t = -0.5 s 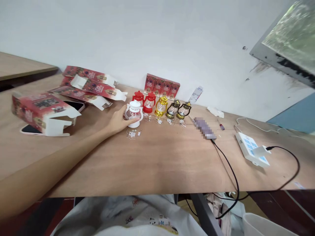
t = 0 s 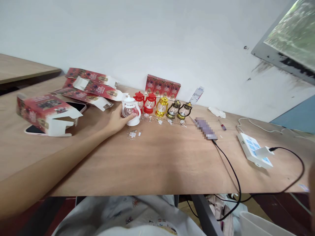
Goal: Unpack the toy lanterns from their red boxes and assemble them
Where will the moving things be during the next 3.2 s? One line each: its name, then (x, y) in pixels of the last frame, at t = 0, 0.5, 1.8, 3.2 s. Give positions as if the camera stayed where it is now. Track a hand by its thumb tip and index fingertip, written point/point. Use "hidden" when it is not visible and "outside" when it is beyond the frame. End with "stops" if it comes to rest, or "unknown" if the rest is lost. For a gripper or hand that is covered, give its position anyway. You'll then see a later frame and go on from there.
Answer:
white toy lantern: (131, 111) (128, 108) (135, 115) (136, 117)
left hand: (136, 114)/(131, 105) (133, 110)/(129, 103) (140, 119)/(136, 109) (131, 117)/(129, 106)

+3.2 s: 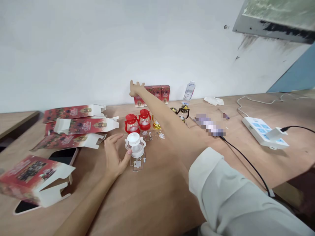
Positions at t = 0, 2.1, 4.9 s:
red lantern box: (139, 97) (148, 154) hidden
right hand: (132, 93)/(130, 83) (181, 140)/(176, 132) (183, 135)/(180, 137)

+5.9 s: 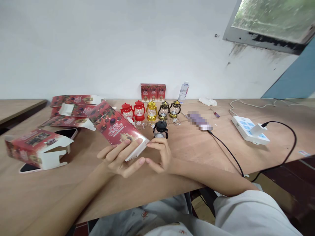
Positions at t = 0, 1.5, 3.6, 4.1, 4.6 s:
red lantern box: (121, 131) (121, 132) (117, 132) (113, 130) (83, 136)
right hand: (148, 158)/(148, 145) (147, 154)/(143, 151) (148, 155)/(145, 154) (144, 157)/(138, 157) (148, 153)/(138, 159)

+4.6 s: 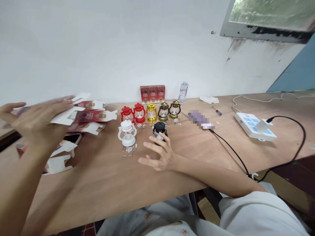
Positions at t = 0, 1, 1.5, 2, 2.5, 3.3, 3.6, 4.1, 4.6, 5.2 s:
red lantern box: (87, 140) (38, 153) (39, 154) (36, 150) (39, 152) stops
black toy lantern: (159, 132) (159, 134) (159, 133) (160, 134) (152, 147) (141, 140) (134, 137) (144, 155) (141, 152) (141, 152)
thin wire lantern handle: hidden hidden hidden hidden (154, 141) (151, 135) (157, 130) (156, 144) (158, 141) (158, 141)
right hand: (148, 155)/(138, 161) (158, 134)/(170, 117) (153, 136)/(164, 120) (153, 136)/(160, 125) (151, 145)/(155, 134) (150, 145)/(153, 146) (161, 131)/(162, 134) (149, 143)/(152, 149) (153, 139)/(157, 146) (154, 139)/(157, 145)

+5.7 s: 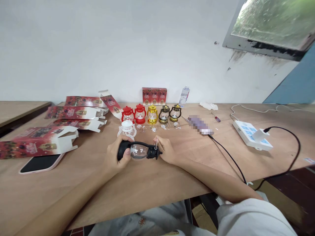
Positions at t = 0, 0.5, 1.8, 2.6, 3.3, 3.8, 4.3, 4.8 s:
black toy lantern: (138, 151) (138, 151) hidden (129, 157) (131, 147) (137, 156) (134, 149) (133, 148)
thin wire lantern handle: (157, 142) (156, 143) (158, 138) (151, 138) (149, 144) (148, 146) (148, 148) hidden
right hand: (154, 139)/(157, 147) (153, 140)/(158, 149) (159, 132)/(158, 142) (151, 141)/(152, 144) (148, 151)/(146, 144) (145, 155)/(144, 153) (150, 152)/(148, 152) (145, 145)/(145, 145)

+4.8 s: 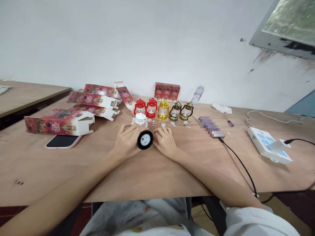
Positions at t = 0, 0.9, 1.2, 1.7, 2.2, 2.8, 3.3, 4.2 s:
black toy lantern: (144, 139) (147, 141) (148, 142) (147, 139) (148, 141) (149, 140) (149, 142) (149, 144)
left hand: (146, 136)/(148, 131) (149, 139)/(150, 135) (149, 139)/(150, 135) (145, 138)/(147, 136) (147, 139)/(149, 137) (149, 137)/(150, 135) (150, 140)/(151, 137) (152, 142)/(151, 139)
right hand: (153, 139)/(153, 139) (152, 147)/(151, 145) (151, 147)/(151, 145) (151, 145)/(149, 142) (151, 146)/(149, 147) (150, 147)/(149, 145) (152, 145)/(152, 144) (152, 148)/(153, 148)

